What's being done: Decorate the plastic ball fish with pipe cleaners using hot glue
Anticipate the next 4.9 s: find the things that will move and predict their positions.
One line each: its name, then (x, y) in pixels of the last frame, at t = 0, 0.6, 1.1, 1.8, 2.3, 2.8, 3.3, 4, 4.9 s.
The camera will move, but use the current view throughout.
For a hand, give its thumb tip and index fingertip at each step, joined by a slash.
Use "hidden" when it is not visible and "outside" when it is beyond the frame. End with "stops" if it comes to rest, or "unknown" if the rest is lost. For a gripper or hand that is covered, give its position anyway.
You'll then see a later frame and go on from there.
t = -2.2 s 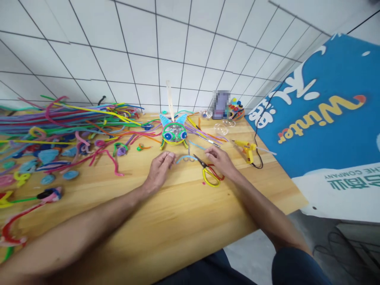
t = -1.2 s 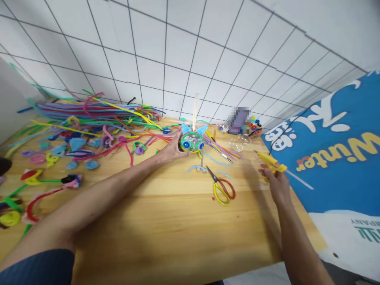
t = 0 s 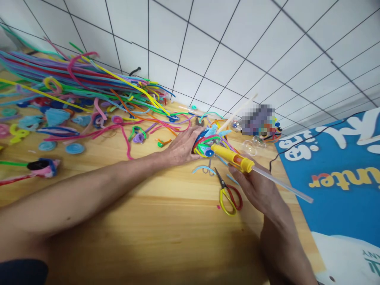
right hand: (230, 167)/(228, 164) (227, 166)/(225, 164) (227, 166)/(227, 167) (229, 166)/(229, 167) (228, 166)/(229, 169) (229, 165)/(228, 167) (228, 165)/(228, 168) (230, 165)/(231, 167) (232, 164)/(234, 170)

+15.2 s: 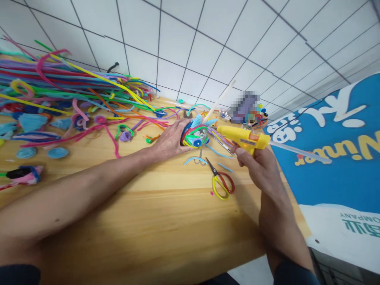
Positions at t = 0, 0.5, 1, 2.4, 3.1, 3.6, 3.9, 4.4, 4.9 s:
yellow hot glue gun: (244, 138) (278, 157) (263, 161) (256, 161) stops
short light blue pipe cleaner: (195, 158) (195, 158) (195, 158) (204, 128) (200, 127) stops
left hand: (194, 149)/(194, 121) (196, 149)/(191, 120) (196, 150)/(192, 120) (195, 149)/(194, 120) (195, 150)/(194, 120) (191, 135)/(192, 120) stops
right hand: (236, 147)/(236, 154) (268, 161)/(263, 160) (257, 170)/(259, 170) (204, 130)/(206, 133) (202, 131)/(204, 133) (201, 133)/(202, 135) (201, 133)/(202, 135) (200, 134)/(201, 135) (202, 131)/(204, 133)

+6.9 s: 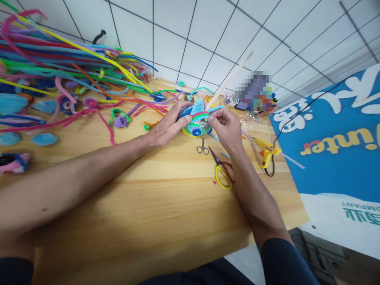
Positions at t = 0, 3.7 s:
short light blue pipe cleaner: (205, 112) (197, 114)

